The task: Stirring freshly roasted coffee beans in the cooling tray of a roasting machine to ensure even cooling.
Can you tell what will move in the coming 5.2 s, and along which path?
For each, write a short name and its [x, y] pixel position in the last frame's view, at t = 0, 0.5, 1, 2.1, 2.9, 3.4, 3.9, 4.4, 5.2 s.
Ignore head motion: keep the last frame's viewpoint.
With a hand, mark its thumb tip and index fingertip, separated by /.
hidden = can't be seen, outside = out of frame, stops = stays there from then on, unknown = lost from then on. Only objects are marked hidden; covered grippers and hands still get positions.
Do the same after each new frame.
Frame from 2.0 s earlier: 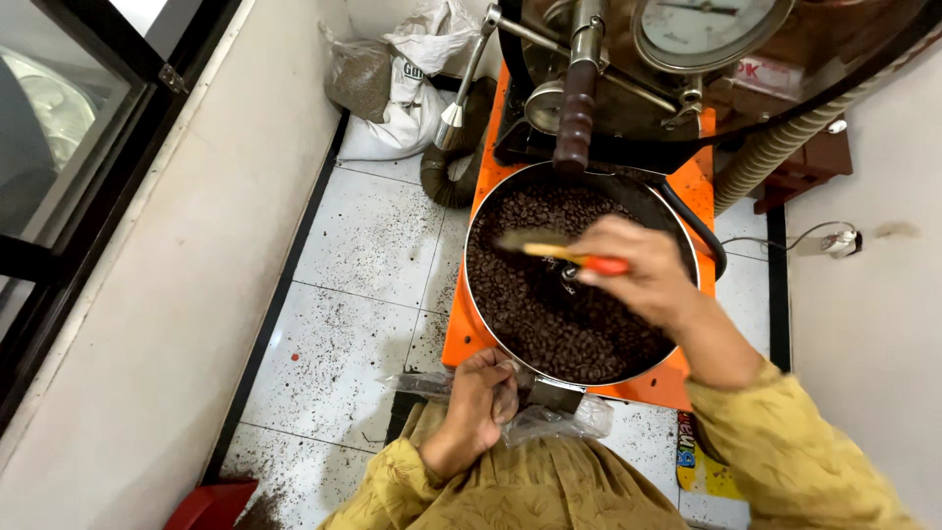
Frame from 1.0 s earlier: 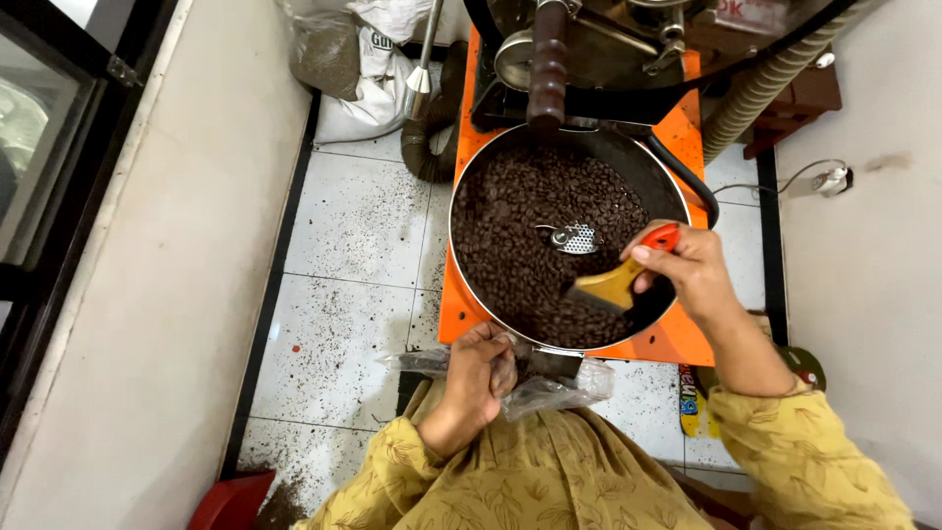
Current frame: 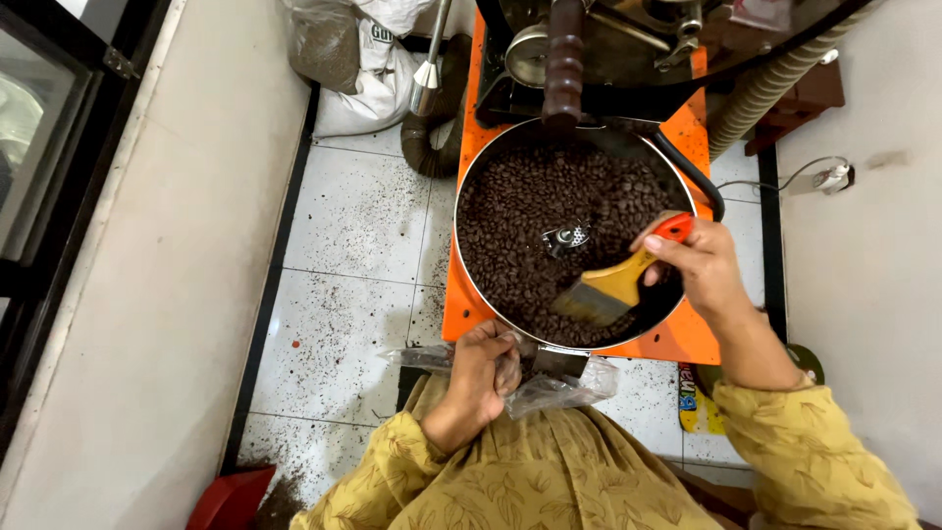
yellow paintbrush with red handle tip: [621, 275] [581, 253] [556, 188] [640, 261] [614, 273] [612, 274] [633, 272] [611, 274] [533, 219]
right hand: [645, 241]/[639, 240] [620, 235]/[602, 231] [560, 203]/[565, 191] [646, 269]/[651, 266] [649, 240]/[637, 245] [661, 242]/[648, 246] [641, 254]/[638, 256] [650, 242]/[634, 249] [530, 263]/[534, 258]

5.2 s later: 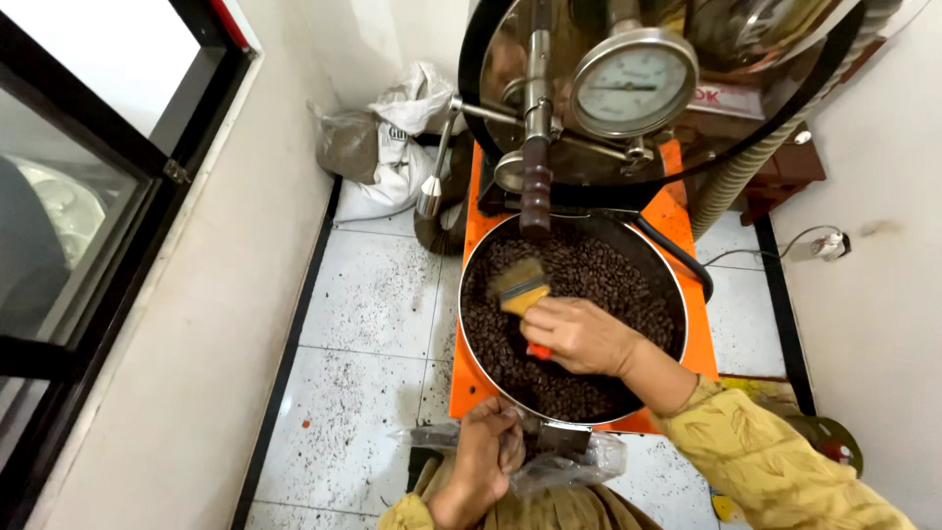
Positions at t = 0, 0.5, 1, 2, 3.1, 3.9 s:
yellow paintbrush with red handle tip: [527, 302] [647, 322] [606, 365] [514, 356] [621, 361] [608, 354]
right hand: [526, 341]/[530, 337] [643, 306]/[657, 327] [621, 337]/[615, 345] [532, 383]/[515, 378] [633, 334]/[627, 343] [622, 319]/[618, 329]

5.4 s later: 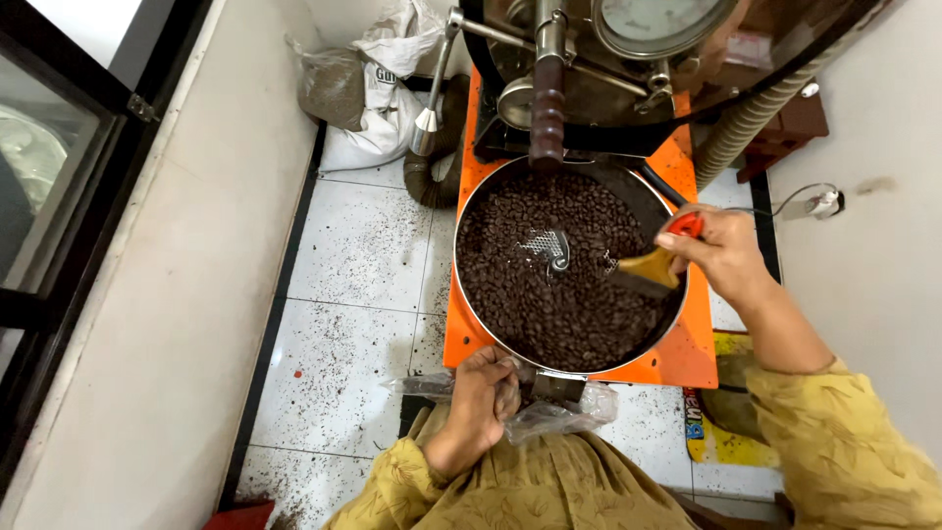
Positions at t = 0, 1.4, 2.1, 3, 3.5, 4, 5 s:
yellow paintbrush with red handle tip: [656, 261] [574, 295] [626, 253] [609, 287] [598, 302] [562, 287] [637, 274]
right hand: [657, 238]/[671, 262] [597, 296]/[585, 286] [618, 241]/[634, 255] [637, 256]/[629, 263] [624, 263]/[617, 273] [589, 282]/[577, 279] [647, 245]/[646, 255]

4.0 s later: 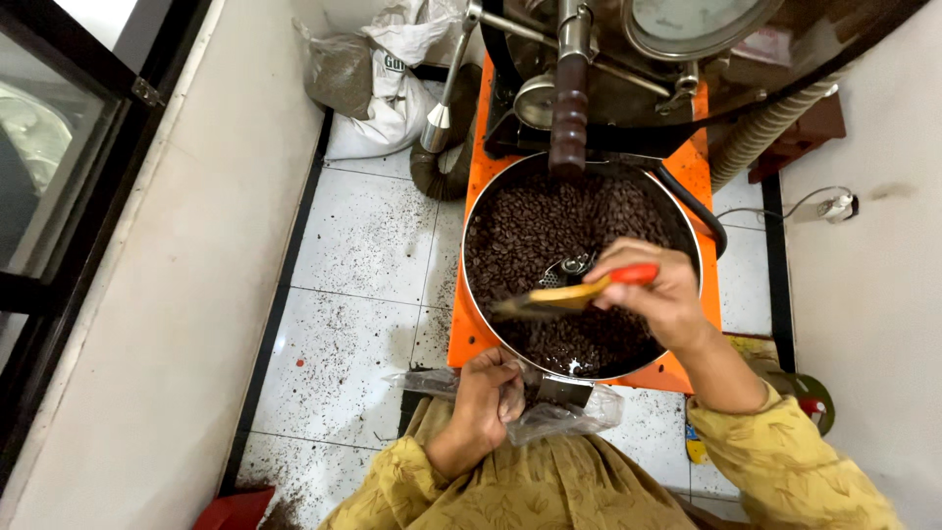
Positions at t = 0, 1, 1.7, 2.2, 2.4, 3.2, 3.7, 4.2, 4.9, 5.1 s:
yellow paintbrush with red handle tip: [574, 293] [650, 280] [608, 309] [599, 322] [592, 261] [649, 278] [608, 318] [600, 314] [603, 319] [602, 268]
right hand: [603, 290]/[590, 286] [661, 250]/[661, 260] [625, 280]/[619, 288] [610, 305]/[605, 311] [613, 267]/[608, 259] [654, 259]/[657, 263] [613, 300]/[608, 300] [622, 282]/[613, 287] [617, 295]/[612, 293] [629, 266]/[618, 259]

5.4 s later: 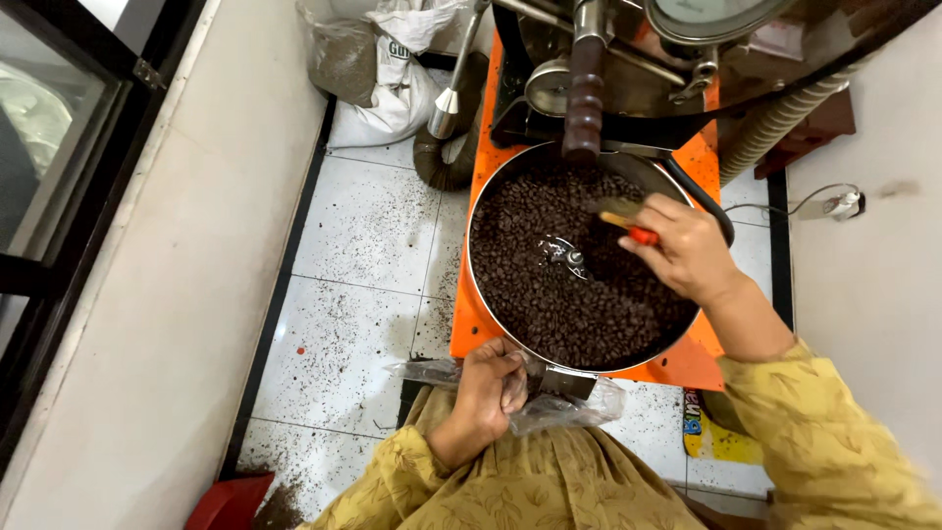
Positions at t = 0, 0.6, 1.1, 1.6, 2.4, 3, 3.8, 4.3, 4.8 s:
yellow paintbrush with red handle tip: [624, 222] [645, 306] [616, 295] [602, 318] [645, 235] [645, 301] [626, 297] [617, 299] [527, 291]
right hand: [620, 239]/[613, 214] [661, 286]/[652, 292] [637, 281]/[627, 279] [609, 310]/[602, 310] [639, 241]/[657, 238] [661, 282]/[651, 288] [653, 269]/[642, 268] [638, 271]/[632, 272] [533, 336]/[523, 313]

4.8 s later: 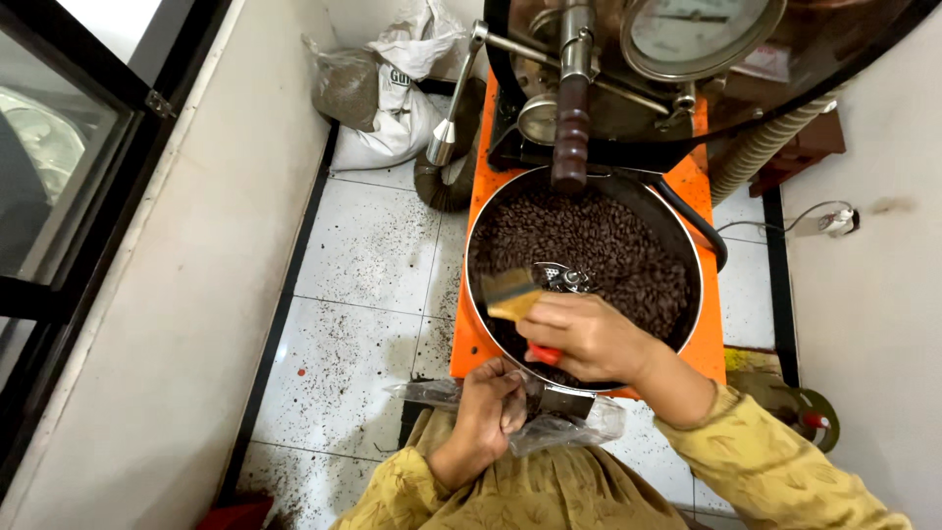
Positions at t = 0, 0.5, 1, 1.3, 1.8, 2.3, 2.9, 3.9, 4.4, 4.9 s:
yellow paintbrush with red handle tip: [520, 308] [635, 255] [618, 325] [620, 305] [608, 320] [534, 310] [621, 255] [617, 334] [615, 344] [532, 322]
right hand: [525, 352]/[515, 329] [632, 261]/[641, 262] [630, 302]/[624, 307] [641, 277]/[635, 276] [626, 293]/[620, 293] [547, 318]/[542, 308] [619, 265]/[628, 258] [632, 312]/[624, 311] [625, 322]/[619, 322] [541, 343]/[533, 322]

